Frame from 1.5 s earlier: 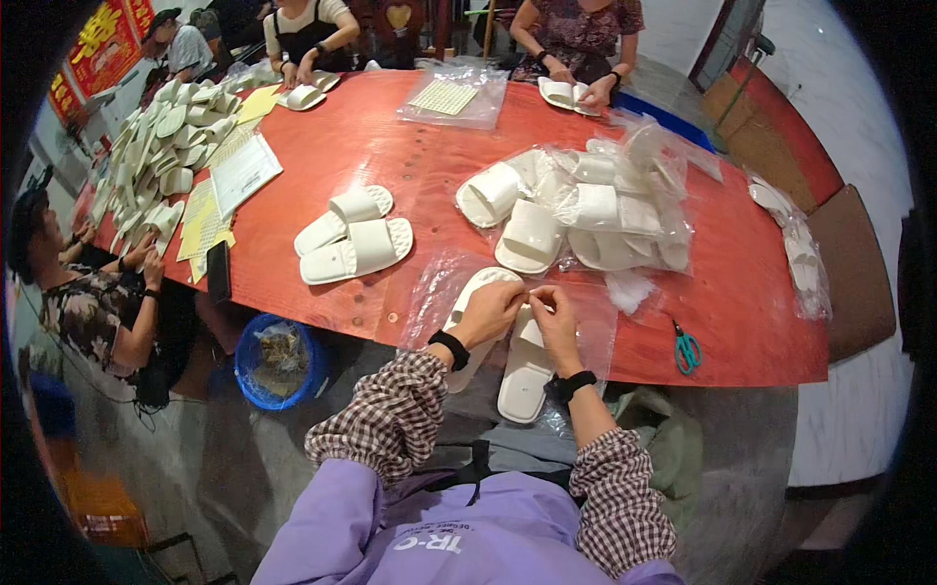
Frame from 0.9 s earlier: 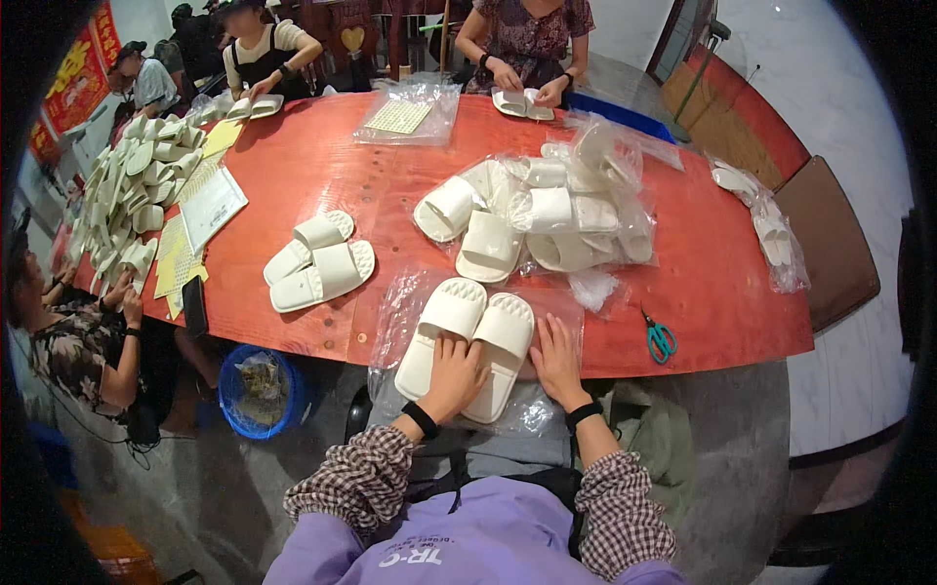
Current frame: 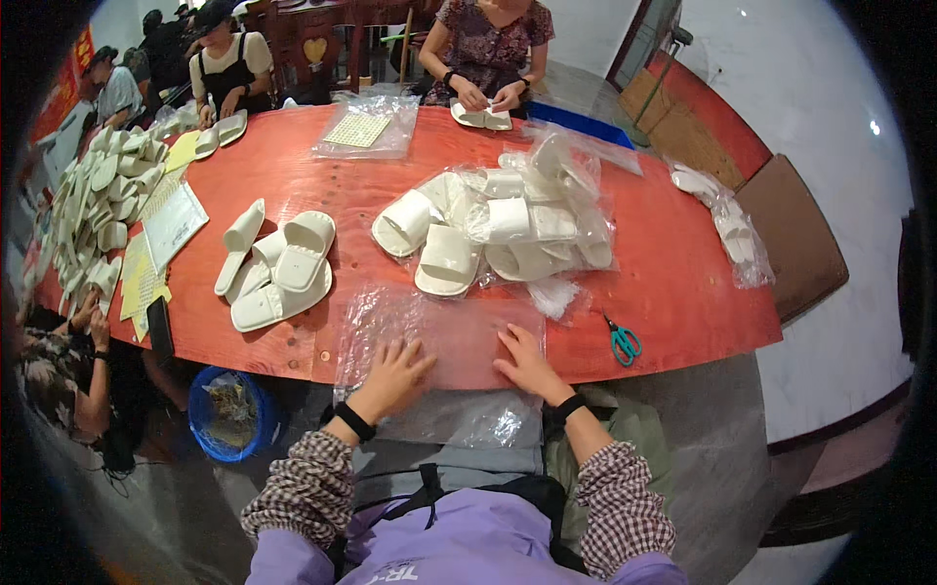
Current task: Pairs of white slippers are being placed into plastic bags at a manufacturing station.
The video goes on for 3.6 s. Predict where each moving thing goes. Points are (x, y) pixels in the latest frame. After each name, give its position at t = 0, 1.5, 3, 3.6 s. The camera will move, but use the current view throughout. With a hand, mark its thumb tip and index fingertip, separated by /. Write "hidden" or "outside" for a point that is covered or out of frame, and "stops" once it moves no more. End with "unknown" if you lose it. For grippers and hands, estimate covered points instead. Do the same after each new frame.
pair of white slippers: (523, 209) (482, 388) (473, 370) (468, 370)
clear plastic bag: (533, 209) (455, 380) (445, 365) (444, 364)
left hand: (421, 386)/(434, 352) (428, 391)/(418, 351) (349, 352)/(336, 330) (365, 384)/(364, 372)
right hand: (500, 356)/(504, 329) (520, 317)/(513, 304) (534, 311)/(538, 291) (515, 352)/(522, 322)

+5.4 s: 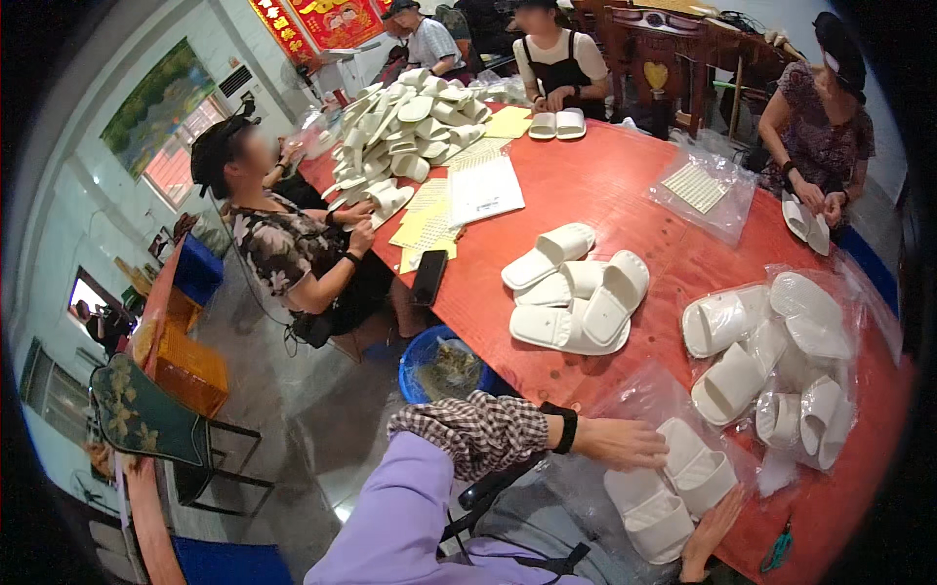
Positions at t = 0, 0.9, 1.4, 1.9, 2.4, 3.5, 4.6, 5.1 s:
pair of white slippers: (671, 490) (676, 494) (669, 494) (624, 452) (573, 397) (587, 316) stops
clear plastic bag: (653, 474) (673, 472) (671, 470) (650, 468) hidden (643, 468) (658, 468) (658, 468)
left hand: (635, 466)/(665, 463) (647, 518)/(659, 509) (656, 511)/(658, 504) (611, 467)/(615, 459) (562, 417)/(583, 409) (569, 324)/(587, 318) (651, 487)/(688, 466) (654, 483)/(688, 465)

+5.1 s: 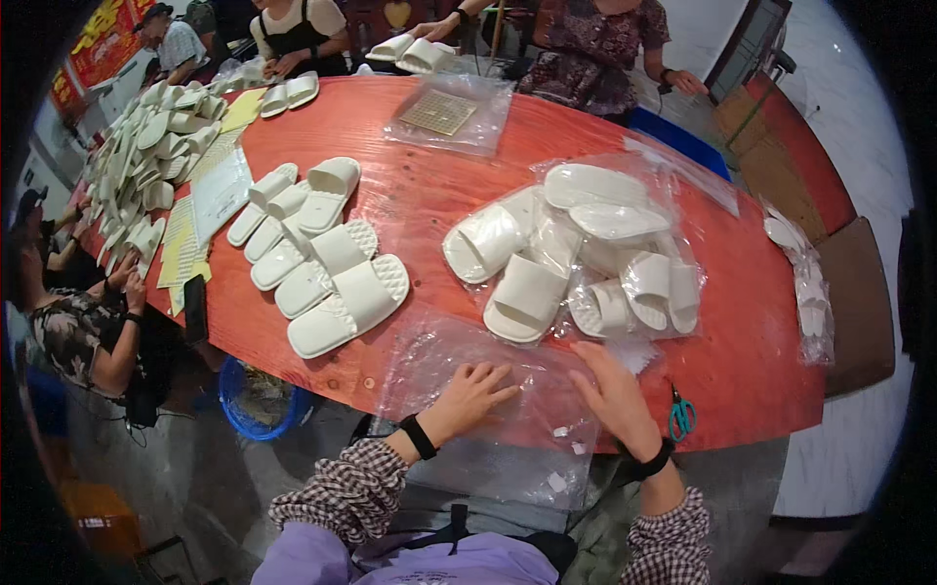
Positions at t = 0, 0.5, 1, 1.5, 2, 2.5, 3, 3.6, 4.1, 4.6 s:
pair of white slippers: (511, 266) (517, 268) (540, 256) (515, 411) (514, 414) (511, 419) (501, 418) stops
clear plastic bag: (514, 263) (520, 265) (541, 255) (505, 410) (505, 412) (496, 414) (491, 413) stops
left hand: (495, 417)/(519, 387) (508, 410)/(524, 385) (514, 419)/(534, 386) (467, 362)/(480, 357) (455, 345)/(464, 334) (479, 408)/(479, 340) (416, 388)/(414, 359) (404, 415)/(410, 391) (445, 403)/(438, 394) (450, 403)/(455, 397)
right hand: (573, 377)/(577, 348) (513, 268)/(535, 229) (553, 242)/(547, 227) (572, 440)/(555, 441) (545, 445)/(522, 439) (568, 404)/(585, 369) (558, 409)/(584, 367) (564, 416)/(582, 376) unknown

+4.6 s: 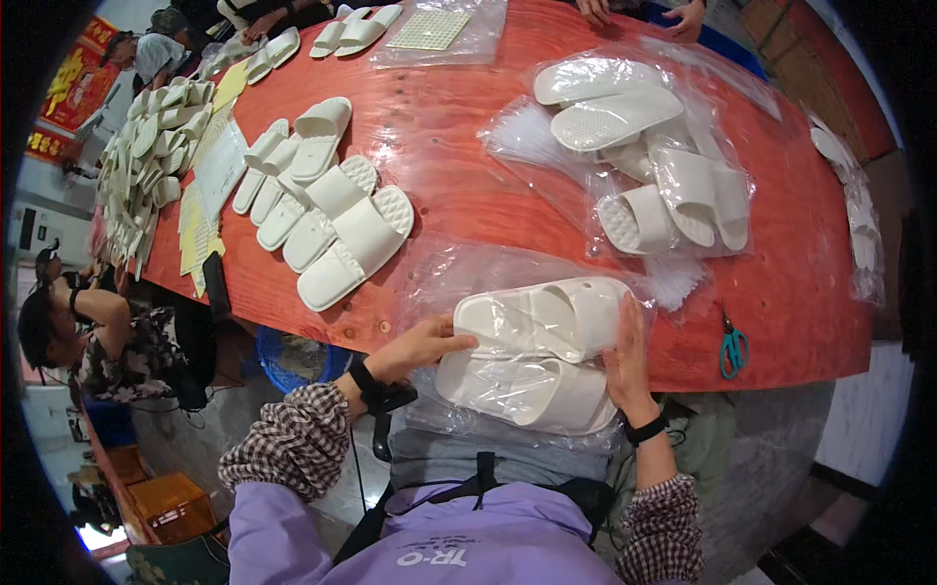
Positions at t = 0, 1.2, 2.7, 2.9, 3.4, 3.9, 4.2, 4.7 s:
pair of white slippers: (533, 354) (529, 351) (300, 205) (329, 181) (352, 176) stops
left hand: (477, 341)/(485, 331) (462, 341)/(472, 320) (243, 269)/(247, 253) (280, 240)/(284, 223) (475, 389)/(490, 326) (468, 387)/(481, 325) (470, 377)/(493, 329) (522, 357)/(549, 318)
right hand: (602, 347)/(626, 301) (600, 347)/(624, 301) (589, 345)/(621, 299) (585, 346)/(618, 298) (585, 369)/(606, 307) (572, 443)/(570, 381) (606, 391)/(608, 344) (675, 181)/(692, 152)

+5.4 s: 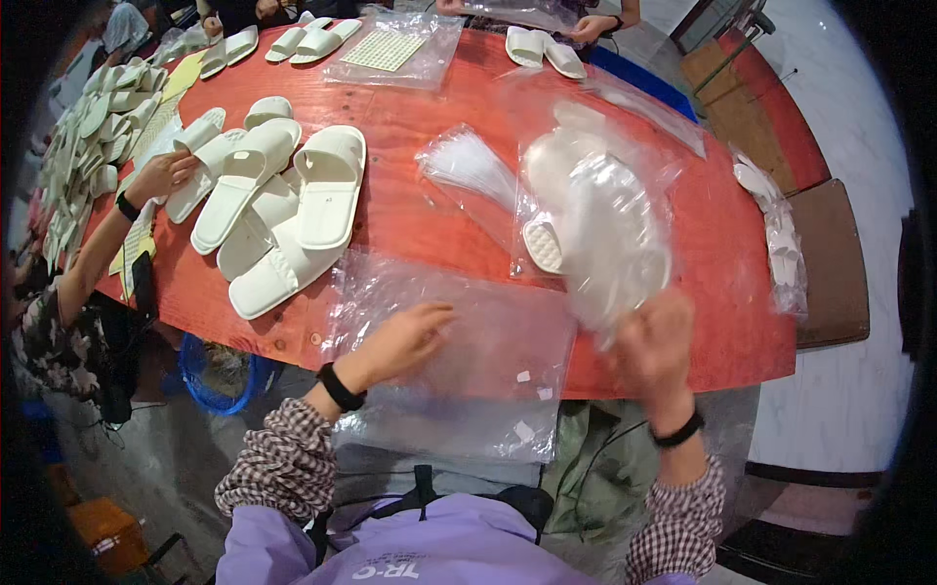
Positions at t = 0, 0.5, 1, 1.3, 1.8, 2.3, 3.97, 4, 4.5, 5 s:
pair of white slippers: (612, 241) (461, 374) (465, 365) (465, 367) (466, 361) (462, 354) (243, 201) (242, 200) (232, 212) (232, 212)
clear plastic bag: (609, 234) (451, 369) (451, 362) (451, 369) (446, 368) (440, 359) (435, 359) (437, 359) (451, 363) (451, 363)
pair of white slippers: (550, 212) (550, 212) (550, 212) (550, 212) (550, 212) (550, 212) (550, 212) (550, 212) (550, 212) (583, 222)
left hand: (446, 357)/(461, 318) (341, 266)/(393, 285) (356, 319)/(363, 302) (343, 330)/(327, 302) (364, 357)/(385, 357) (379, 364)/(417, 346) (208, 219)/(215, 196) (211, 209)/(218, 188) (434, 379)/(457, 333) (444, 380)/(462, 333)
right hand: (616, 333)/(627, 325) (527, 371)/(535, 338) (563, 308)/(567, 302) (534, 331)/(541, 303) (530, 345)/(544, 309) (527, 343)/(541, 307) (495, 367)/(525, 318) (496, 367)/(525, 318) (514, 367)/(527, 325) (555, 244)/(590, 209)

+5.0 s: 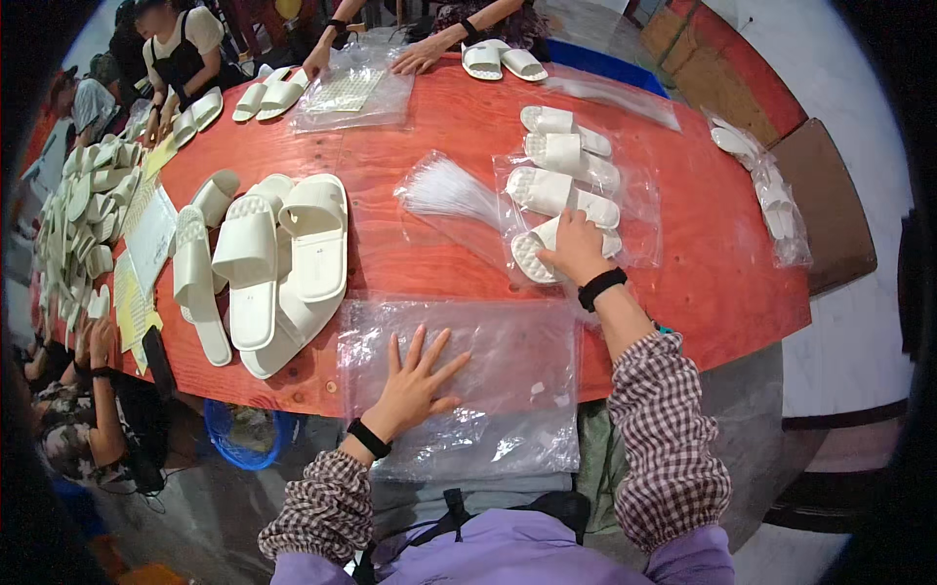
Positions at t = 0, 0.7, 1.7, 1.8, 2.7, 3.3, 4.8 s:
pair of white slippers: (565, 224) (461, 399) (471, 383) (470, 384) (473, 374) (475, 376) (422, 370)
clear plastic bag: (580, 224) (455, 396) (459, 384) (457, 384) (455, 372) (458, 380) (455, 385)
left hand: (458, 404)/(466, 356) (439, 390)/(443, 342) (366, 372)/(370, 379) (344, 382)/(354, 391) (335, 285)/(331, 280) (369, 425)/(375, 409) (403, 400)/(414, 392)
right hand: (542, 251)/(570, 209) (565, 389)/(520, 349) (549, 315)/(552, 311) (546, 308)/(550, 302) (556, 288)/(551, 297) (518, 410)/(532, 348) (511, 432)/(522, 355)

